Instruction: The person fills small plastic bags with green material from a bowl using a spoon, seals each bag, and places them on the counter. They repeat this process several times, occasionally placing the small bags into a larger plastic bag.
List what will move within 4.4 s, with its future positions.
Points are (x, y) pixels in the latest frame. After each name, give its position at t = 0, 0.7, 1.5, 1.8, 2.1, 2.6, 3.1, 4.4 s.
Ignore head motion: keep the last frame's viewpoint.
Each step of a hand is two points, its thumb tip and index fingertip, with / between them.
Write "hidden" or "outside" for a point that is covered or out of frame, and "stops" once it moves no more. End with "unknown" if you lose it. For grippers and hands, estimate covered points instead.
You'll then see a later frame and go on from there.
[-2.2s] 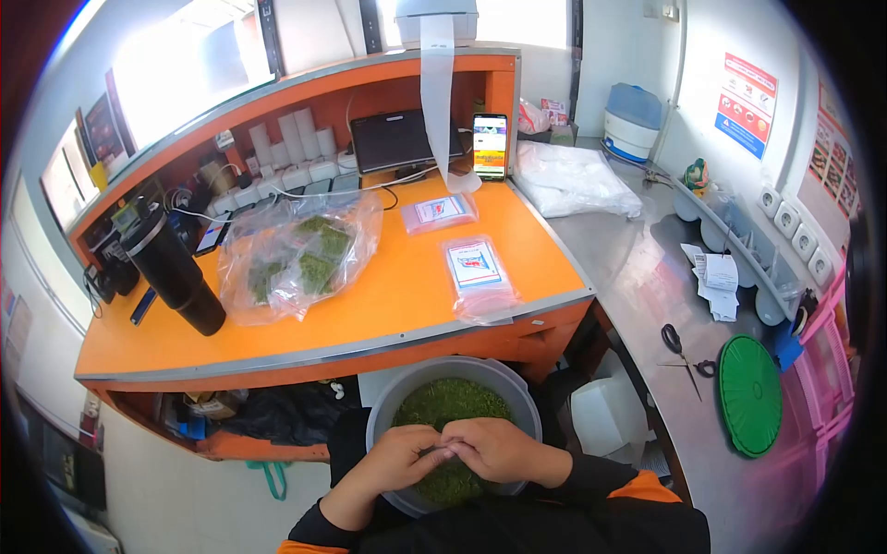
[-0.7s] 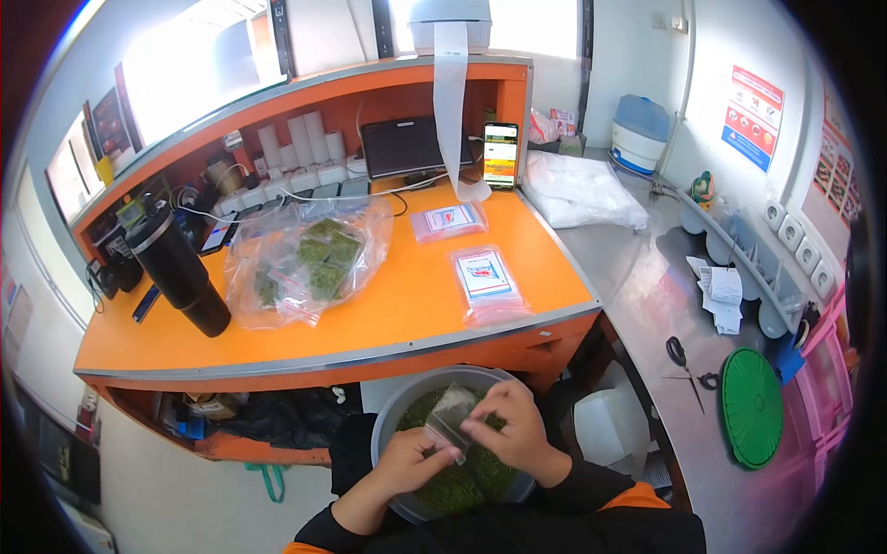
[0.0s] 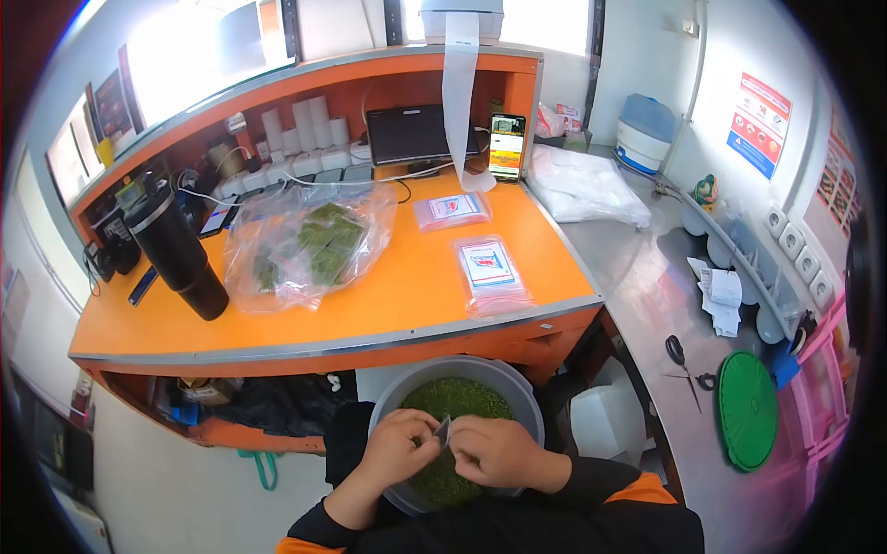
black spoon: (477, 457) (477, 457) (449, 424) (455, 469) (470, 429) (475, 400) (445, 444) (445, 444)
small clear zip bag: (443, 432) (432, 467) (375, 434) (387, 428) (402, 422) (430, 428) (435, 427) hidden
left hand: (437, 441)/(430, 442) (435, 488)/(448, 454) (391, 469)/(382, 401) (411, 463)/(393, 394) (425, 450)/(405, 389) (453, 448)/(437, 401) (458, 447)/(430, 388) (288, 258)/(267, 232)
right hand: (458, 456)/(452, 443) (443, 477)/(435, 473) (491, 436)/(478, 424) (484, 464)/(487, 464) (509, 426)/(506, 426) (520, 406)/(518, 398) (460, 436)/(457, 429) (499, 311)/(500, 303)

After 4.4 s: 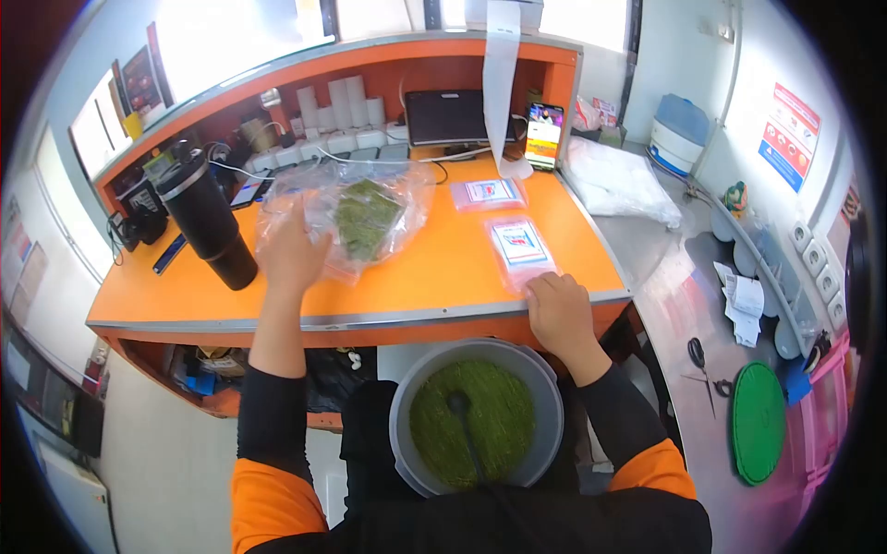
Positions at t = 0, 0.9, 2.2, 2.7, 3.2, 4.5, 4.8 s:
small clear zip bag: hidden (530, 278) (522, 362) (551, 361) (549, 364) (500, 418) (500, 437)
left hand: (323, 231)/(303, 204) (300, 209)/(287, 200) (400, 266)/(387, 218) (312, 181)/(327, 168) (380, 219)/(361, 216) (489, 429)/(498, 373) (489, 452)/(483, 446)
right hand: (532, 296)/(533, 288) (539, 289)/(542, 285) (567, 370)/(571, 366) (576, 377)/(580, 373) (581, 377)/(584, 375) (505, 426)/(502, 405) (500, 445)/(497, 420)

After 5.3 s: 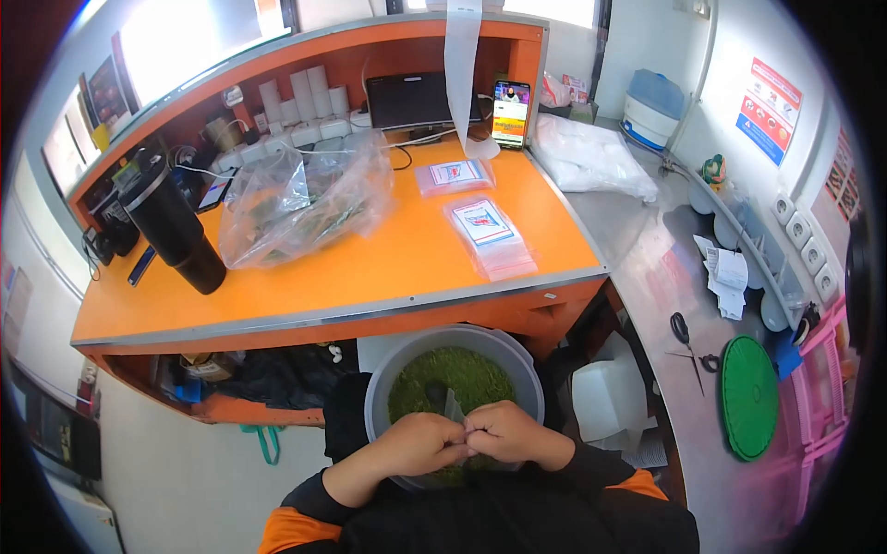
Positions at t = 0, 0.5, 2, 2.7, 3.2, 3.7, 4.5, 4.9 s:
black spoon: (438, 399) hidden (449, 436) (441, 392) (442, 414) (443, 443) stops
small clear zip bag: (456, 415) (454, 420) (361, 414) (433, 400) (441, 394) (459, 416) (301, 200) hidden
left hand: (470, 456)/(452, 449) (446, 421)/(435, 421) (385, 465)/(372, 378) (453, 417)/(431, 370) (456, 405)/(431, 370) (441, 413)/(435, 405) (263, 196)/(261, 192) (340, 240)/(323, 189)
right hand: (467, 444)/(470, 442) (467, 438)/(466, 428) (492, 429)/(508, 430) (521, 392)/(527, 381) (453, 421)/(451, 408) (477, 393)/(469, 386) (511, 294)/(508, 272) (529, 290)/(530, 283)

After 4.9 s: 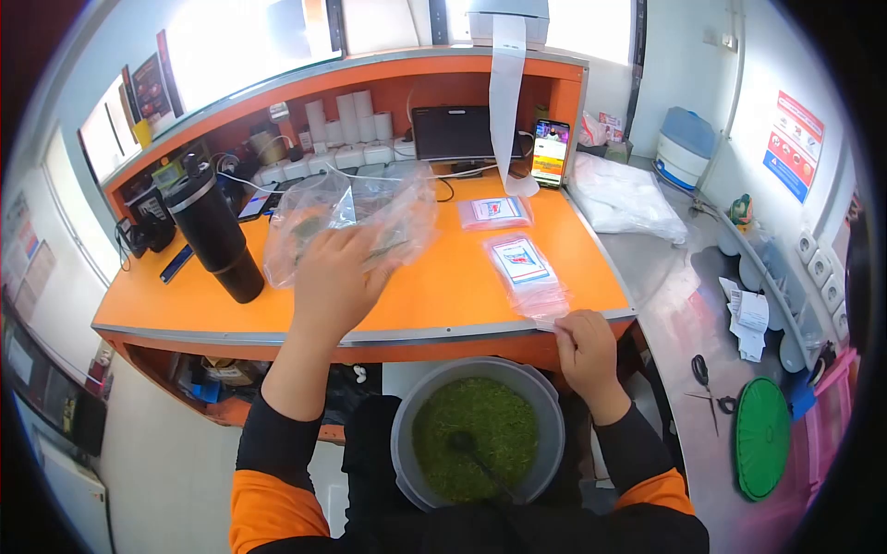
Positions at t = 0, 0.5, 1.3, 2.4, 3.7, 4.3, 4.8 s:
black spoon: (480, 464) (480, 464) (480, 464) hidden (461, 467) (490, 424) (480, 448)
small clear zip bag: (546, 319) (509, 394) (471, 445) (457, 471) (399, 414) (457, 429) (466, 428)
left hand: (388, 269)/(375, 219) (400, 294)/(397, 268) (465, 458)/(460, 453) (464, 456)/(455, 457) (407, 434)/(409, 384) (473, 449)/(463, 399) (484, 445)/(467, 399)
right hand: (561, 329)/(563, 322) (523, 395)/(523, 387) (484, 441)/(490, 427) (480, 478)/(480, 471) (491, 469)/(492, 468) (548, 433)/(549, 425) (479, 449)/(480, 439)

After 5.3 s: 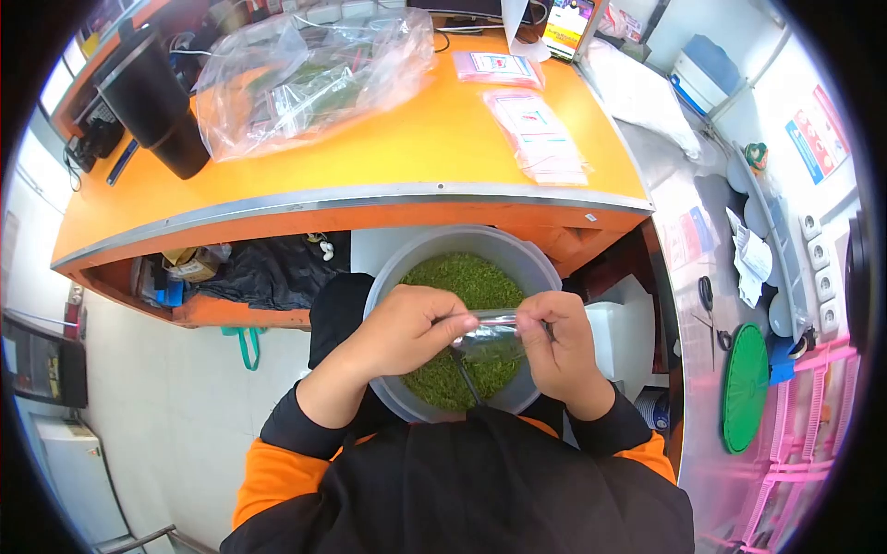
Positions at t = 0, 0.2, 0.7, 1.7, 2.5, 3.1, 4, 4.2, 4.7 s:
black spoon: (467, 377) (467, 377) (467, 377) (467, 377) (467, 377) (456, 375) (443, 374) (469, 346) (498, 312)
small clear zip bag: (491, 337) (491, 334) (423, 207) hidden hidden hidden hidden hidden hidden
small clear zip bag: hidden hidden hidden (499, 315) (464, 314) (426, 338) (372, 321) (397, 314) (453, 324)
left hand: (475, 331)/(469, 325) (480, 335)/(476, 329) (381, 166)/(380, 164) (488, 322)/(488, 307) (456, 338)/(446, 335) (430, 377)/(448, 325) (407, 361)/(388, 283) (431, 350)/(412, 277) (479, 346)/(458, 284)
right hand: (518, 322)/(520, 316) (512, 324)/(514, 318) (567, 206)/(570, 183) (510, 324)/(516, 313) (497, 342)/(500, 333) (471, 374)/(474, 352) (466, 376)/(467, 371) (509, 347)/(507, 343) (549, 328)/(554, 319)

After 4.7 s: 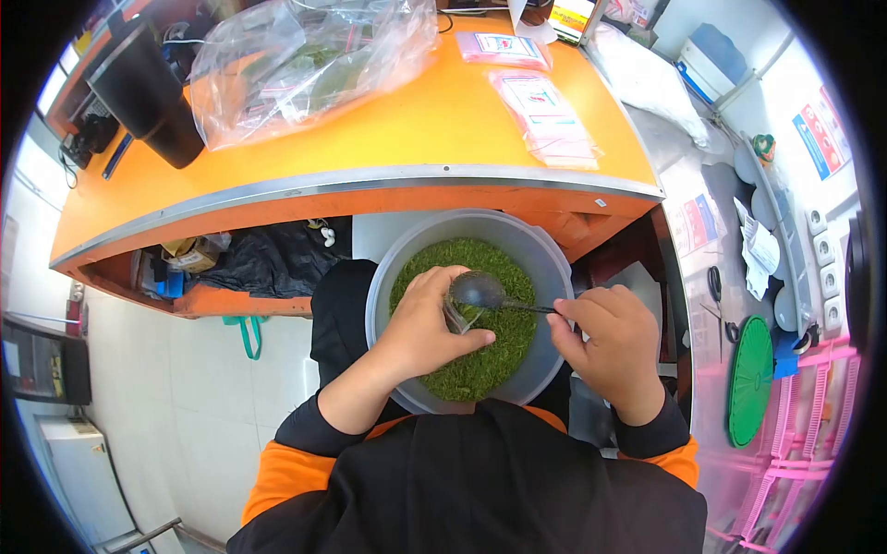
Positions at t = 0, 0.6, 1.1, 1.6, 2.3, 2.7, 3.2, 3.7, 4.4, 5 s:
black spoon: (510, 302) (473, 372) (473, 372) (473, 372) (473, 372) (473, 372) (473, 372) (473, 372) (453, 291) (523, 312)
small clear zip bag: (460, 313) (470, 301) (491, 318) (404, 138) hidden hidden hidden hidden hidden hidden
small clear zip bag: hidden hidden hidden hidden (499, 318) (490, 321) (481, 319) (459, 352) (374, 318) (439, 302)
left hand: (487, 336)/(465, 271) (486, 325)/(465, 247) (476, 319)/(471, 312) (324, 108)/(328, 104) (490, 330)/(484, 316) (483, 351)/(473, 341) (468, 332)/(455, 334) (457, 386)/(481, 339) (401, 365)/(396, 275) (473, 347)/(447, 260)
right hand: (561, 318)/(567, 309) (500, 318)/(497, 310) (520, 305)/(517, 288) (574, 187)/(577, 160) (503, 325)/(511, 317) (492, 344)/(496, 336) (499, 346)/(496, 336) (478, 388)/(471, 375) (487, 318)/(480, 305) (567, 322)/(558, 316)

